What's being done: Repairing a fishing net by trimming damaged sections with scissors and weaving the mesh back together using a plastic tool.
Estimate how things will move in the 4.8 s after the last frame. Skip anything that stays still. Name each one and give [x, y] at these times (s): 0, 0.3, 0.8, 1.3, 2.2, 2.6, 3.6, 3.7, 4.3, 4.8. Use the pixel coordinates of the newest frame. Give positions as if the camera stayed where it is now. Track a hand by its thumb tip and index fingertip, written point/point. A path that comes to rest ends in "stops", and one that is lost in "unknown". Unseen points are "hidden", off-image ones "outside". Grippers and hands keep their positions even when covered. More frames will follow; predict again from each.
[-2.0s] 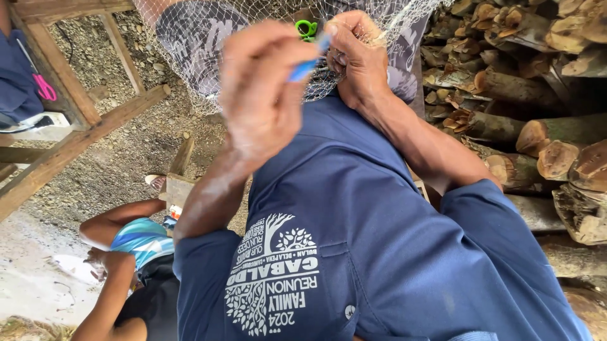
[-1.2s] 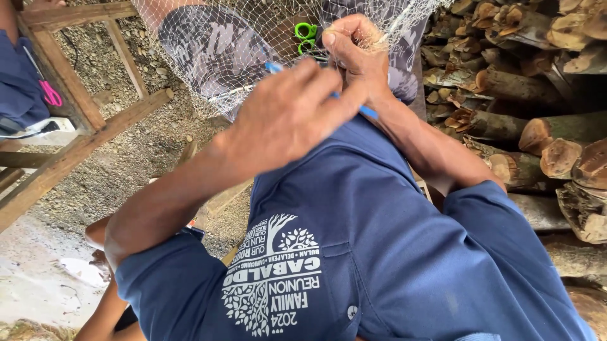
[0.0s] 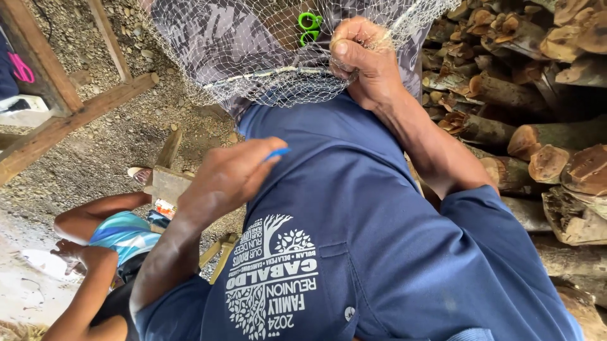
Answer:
blue plastic netting needle: [270, 155] [330, 152] [346, 139] [318, 44] [289, 55] [276, 39] [240, 123] [237, 111] [367, 139] [338, 134]
left hand: [275, 159]/[285, 141] [335, 155]/[341, 149] [353, 147]/[356, 128] [314, 48]/[320, 38] [284, 61]/[314, 44] [287, 47]/[301, 29] [257, 128]/[264, 112] [252, 112]/[251, 86] [369, 130]/[368, 125] [341, 124]/[350, 116]
right hand: [334, 46]/[339, 44] [340, 47]/[343, 44] [344, 48]/[349, 47] [344, 48]/[350, 49] [331, 33]/[338, 35] [333, 32]/[343, 32] [336, 38]/[343, 40] [337, 38]/[343, 40] [338, 36]/[344, 38] [352, 23]/[342, 33]

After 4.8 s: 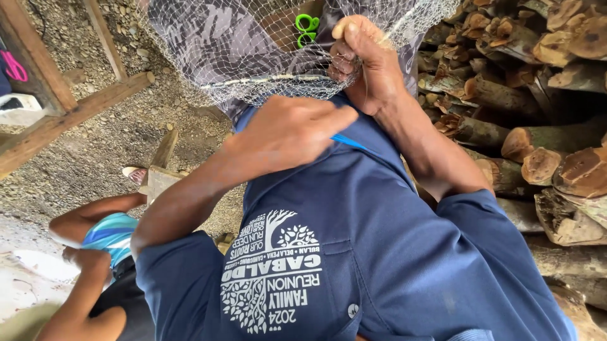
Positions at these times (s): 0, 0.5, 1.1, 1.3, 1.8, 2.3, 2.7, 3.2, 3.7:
blue plastic netting needle: [334, 136] [240, 112] [348, 149] [315, 123] [276, 42] [305, 51] [417, 177] [519, 225] [319, 12]
left hand: [337, 127]/[346, 119] [259, 113]/[259, 93] [350, 146]/[359, 128] [334, 123]/[326, 97] [292, 41]/[303, 38] [346, 72]/[341, 13] [442, 197]/[438, 197] [540, 241]/[549, 254] [292, 13]/outside
right hand: [347, 27]/[338, 37] [354, 31]/[349, 35] [345, 48]/[341, 50] [351, 50]/[344, 51] [348, 52]/[343, 41] [350, 54]/[346, 42] [344, 59]/[342, 46] [340, 48]/[344, 39] [355, 31]/[357, 42]

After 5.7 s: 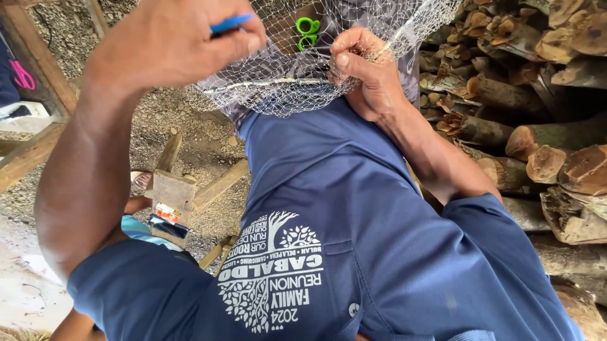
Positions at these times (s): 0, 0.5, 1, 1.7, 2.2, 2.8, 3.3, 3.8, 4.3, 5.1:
blue plastic netting needle: [226, 25] hidden hidden hidden hidden hidden [297, 37] [316, 42] [296, 47] [369, 112]

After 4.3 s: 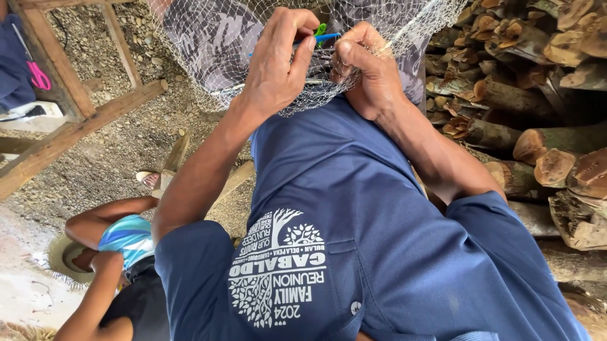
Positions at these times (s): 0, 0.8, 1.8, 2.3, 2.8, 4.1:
blue plastic netting needle: [299, 44] [371, 106] [327, 86] [304, 106] [250, 119] [233, 135]
left hand: [309, 38]/[314, 28] [390, 134]/[399, 124] [312, 60]/[310, 30] [291, 96]/[294, 87] [242, 121]/[253, 110] [268, 118]/[287, 112]
right hand: [340, 45]/[346, 49] [339, 49]/[341, 52] [336, 46]/[342, 48] [336, 50]/[329, 40] [338, 48]/[336, 40] [335, 52]/[337, 49]

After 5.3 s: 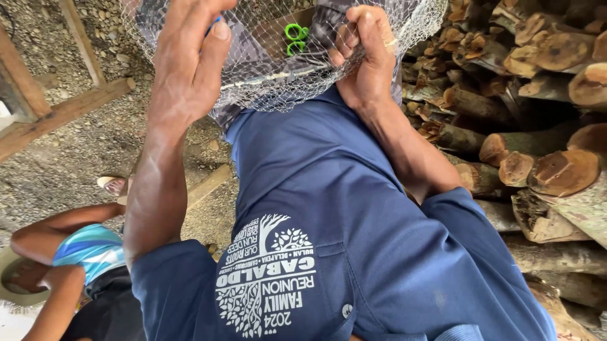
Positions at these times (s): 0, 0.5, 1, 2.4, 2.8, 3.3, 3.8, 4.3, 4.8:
blue plastic netting needle: [215, 23] hidden hidden [301, 72] [315, 26] [289, 68] [196, 65] [274, 100] [294, 116]
white mesh fishing net: [285, 52] [278, 52] [281, 51] [253, 32] [255, 29] [257, 32] [263, 46] [263, 49] [260, 51]
right hand: [365, 17]/[352, 21] [356, 12]/[347, 16] [351, 13]/[344, 19] [357, 5]/[343, 20] [355, 4]/[343, 23] [340, 13]/[329, 26] [327, 17]/[325, 23] [324, 21]/[317, 28] [312, 33]/[313, 36]

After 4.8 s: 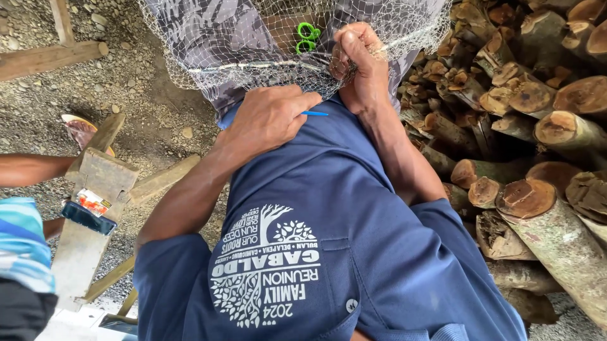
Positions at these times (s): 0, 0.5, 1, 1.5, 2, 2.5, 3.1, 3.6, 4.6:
blue plastic netting needle: [303, 113] [292, 114] [237, 33] [256, 57] [297, 35] [312, 26] [352, 31] [367, 25] [326, 6]
white mesh fishing net: [287, 43] [289, 45] [294, 47] [296, 41] [301, 41] [302, 42] [290, 37] [295, 33] [300, 39]
left hand: [301, 111]/[318, 100] [292, 108]/[309, 100] [269, 16]/[272, 22] [279, 54]/[278, 46] [296, 37]/[297, 29] [334, 27]/[334, 23] [369, 54]/[371, 22] [336, 56]/[351, 17] outside
right hand: [343, 36]/[340, 40] [343, 47]/[346, 47] [341, 50]/[350, 53] [352, 37]/[351, 39] [358, 37]/[357, 41] [353, 41]/[356, 44] [342, 43]/[339, 37] [353, 33]/[357, 34] [358, 33]/[354, 34]

